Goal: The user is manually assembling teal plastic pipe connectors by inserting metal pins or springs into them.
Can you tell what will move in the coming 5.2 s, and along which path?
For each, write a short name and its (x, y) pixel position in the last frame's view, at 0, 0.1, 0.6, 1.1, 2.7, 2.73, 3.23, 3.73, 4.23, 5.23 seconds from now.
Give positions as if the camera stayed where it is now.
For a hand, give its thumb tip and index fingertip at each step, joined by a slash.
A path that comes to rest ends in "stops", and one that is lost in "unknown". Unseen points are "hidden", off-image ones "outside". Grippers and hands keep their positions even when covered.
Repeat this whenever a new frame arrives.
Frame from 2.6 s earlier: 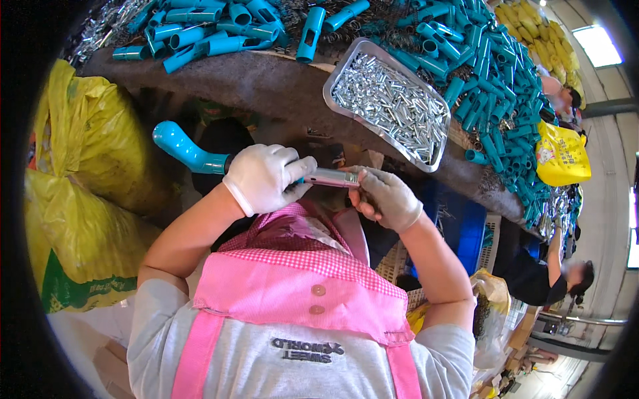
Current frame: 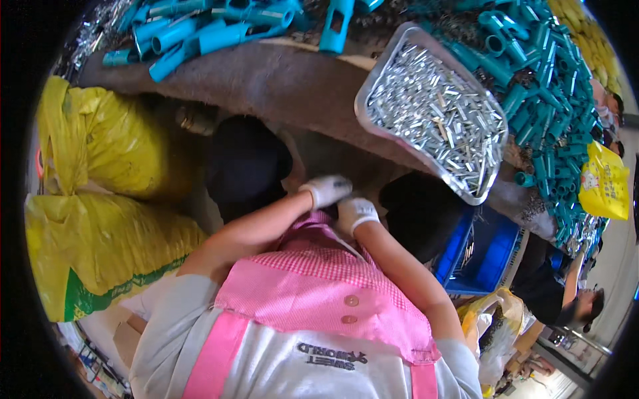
left hand: (352, 187)/(346, 182) (352, 188)/(345, 186) (338, 183)/(332, 184) (308, 154)/(311, 160) (349, 147)/(363, 140) (342, 138)/(356, 131) (397, 75)/(415, 68) (413, 103)/(432, 100) outside (450, 16)/(455, 26)
right hand: (338, 214)/(342, 212) (341, 217)/(345, 216) (332, 214)/(336, 213) (405, 387)/(414, 378) (495, 219)/(494, 211) (504, 197)/(503, 189) (526, 110)/(534, 101) (506, 115)/(508, 106) (534, 118)/(532, 96) (452, 93)/(452, 78)

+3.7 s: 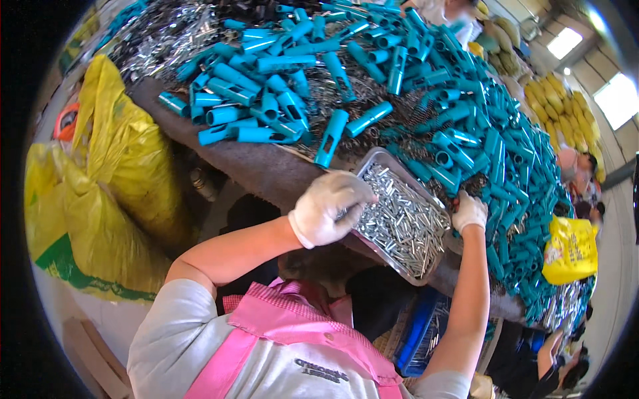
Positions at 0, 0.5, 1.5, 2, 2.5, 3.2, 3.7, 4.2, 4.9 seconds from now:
short shiny metal tube: hidden (472, 194) hidden hidden (356, 218) (342, 282) (372, 309) (359, 303) (356, 300)
slotted metal insert: hidden hidden (383, 153) (353, 189) (431, 212) (367, 242) (396, 296) (384, 297) (382, 293)
left hand: (361, 204)/(371, 201) (346, 77)/(353, 70) (382, 146)/(391, 150) (372, 229)/(378, 208) (344, 217)/(351, 206) (364, 256)/(375, 259) (395, 297)/(394, 296) (375, 295)/(378, 293) (373, 291)/(376, 290)
right hand: (457, 210)/(459, 202) (480, 208)/(478, 189) (387, 196)/(389, 186) (370, 244)/(376, 220) (439, 258)/(443, 246) (406, 290)/(396, 275) (412, 291)/(408, 283) (421, 333)/(423, 334) (406, 341)/(410, 344)

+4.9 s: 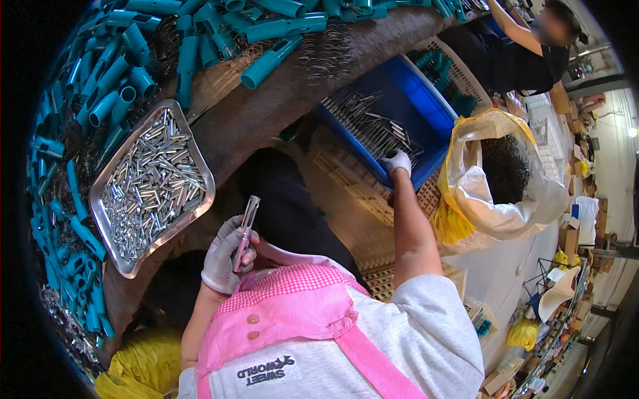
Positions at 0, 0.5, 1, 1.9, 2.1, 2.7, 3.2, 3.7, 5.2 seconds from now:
short shiny metal tube: (241, 254) (228, 273) (204, 302) (222, 295) (226, 297) (221, 303) (201, 306) (181, 303) (187, 287)
slotted metal insert: (250, 212) (239, 227) (212, 272) (237, 266) (239, 268) (228, 266) (188, 261) (163, 256) (181, 255)
thin flat metal lever: hidden (343, 161) (237, 228) (253, 240) (254, 243) hidden hidden hidden hidden
teal slotted plastic connector: (270, 63) (270, 63) (270, 63) (270, 63) (270, 63) (270, 63) (270, 63) (270, 63) (224, 70)
left hand: (238, 229)/(243, 219) (221, 251)/(236, 228) (205, 294)/(212, 268) (227, 291)/(238, 262) (231, 292)/(242, 262) (217, 287)/(229, 266) (188, 286)/(188, 269) (167, 285)/(165, 258) (179, 277)/(184, 263)
right hand: (380, 159)/(389, 154) (347, 168)/(341, 156) (258, 219)/(240, 217) (256, 254)/(247, 247) (259, 257)/(248, 253) (230, 252)/(221, 245) (235, 56)/(239, 29) (203, 6)/outside (231, 85)/(204, 57)

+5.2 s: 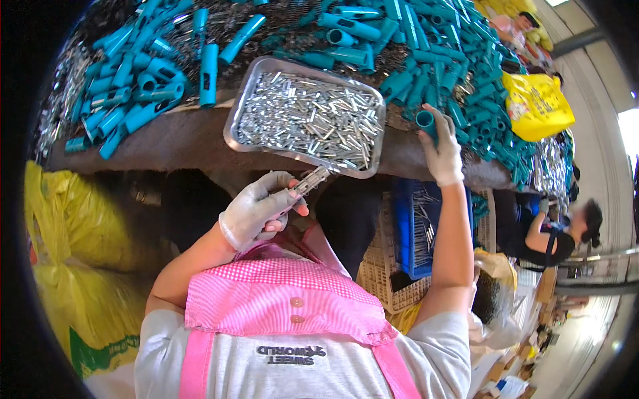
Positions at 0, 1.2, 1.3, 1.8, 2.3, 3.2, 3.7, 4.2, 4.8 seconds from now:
short shiny metal tube: (280, 204) (257, 230) (263, 233) (249, 250) hidden hidden hidden (224, 240) (237, 234)
slotted metal insert: (310, 182) hidden hidden (302, 221) (281, 190) hidden hidden (218, 171) hidden
teal slotted plastic connector: (427, 124) (294, 213) (298, 214) (278, 230) (265, 196) (260, 186) (274, 198) (210, 179) (226, 164)
left hand: (293, 192)/(297, 188) (275, 203)/(287, 212) (279, 208)/(288, 216) (284, 212)/(295, 222) (256, 198)/(272, 191) (261, 196)/(276, 183) (275, 222)/(282, 197) (215, 183)/(229, 182) (230, 163)/(253, 173)
right hand: (421, 133)/(429, 107) (323, 184)/(309, 185) (324, 181)/(312, 193) (302, 192)/(288, 194) (340, 132)/(339, 127) (285, 210)/(277, 199) (285, 208)/(286, 183) (279, 110)/(279, 92) (262, 157)/(252, 150)

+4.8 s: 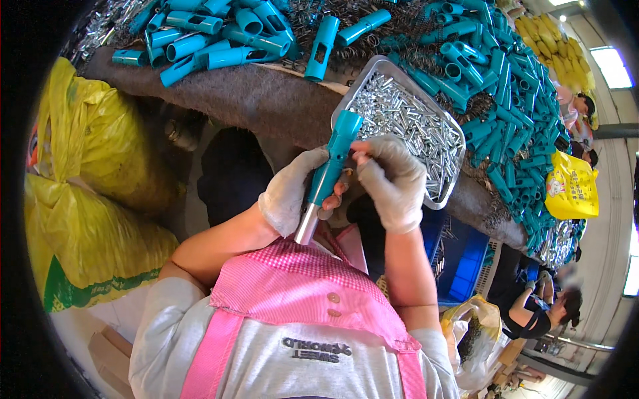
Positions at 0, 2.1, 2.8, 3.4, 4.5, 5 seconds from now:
short shiny metal tube: (307, 225) (297, 214) (288, 235) (279, 230) hidden hidden
slotted metal insert: hidden (328, 128) (340, 152) (330, 153) hidden hidden
teal slotted plastic connector: (335, 157) (321, 141) (334, 160) (326, 161) (232, 31) (239, 33)
left hand: (322, 151)/(343, 171) (308, 133)/(338, 143) (324, 149)/(352, 172) (313, 150)/(346, 166) (223, 43)/(228, 44) (227, 52)/(231, 48)
right hand: (363, 161)/(357, 149) (377, 130)/(376, 123) (353, 178)/(365, 169) (335, 171)/(340, 161) outside outside

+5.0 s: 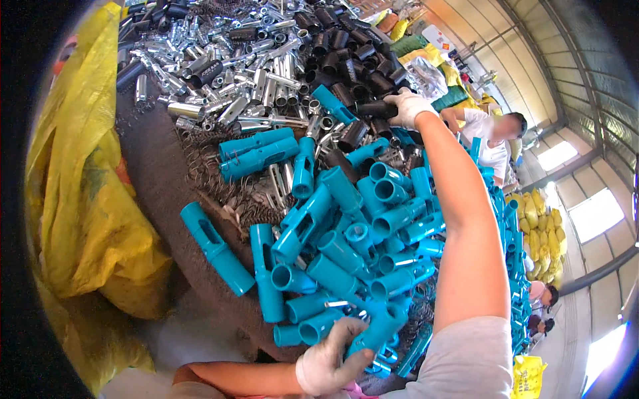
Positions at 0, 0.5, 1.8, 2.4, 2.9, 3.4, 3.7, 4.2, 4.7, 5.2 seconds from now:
teal slotted plastic connector: (378, 330) (350, 319) outside outside outside outside outside outside hidden hidden
black plastic grip sleeve: (377, 110) (442, 290) outside outside outside outside outside outside outside outside
left hand: (366, 352)/(361, 336) (345, 331)/(353, 310) outside outside outside outside outside outside outside outside
right hand: (392, 124)/(383, 102) (438, 303)/(450, 279) outside outside outside outside outside outside outside outside

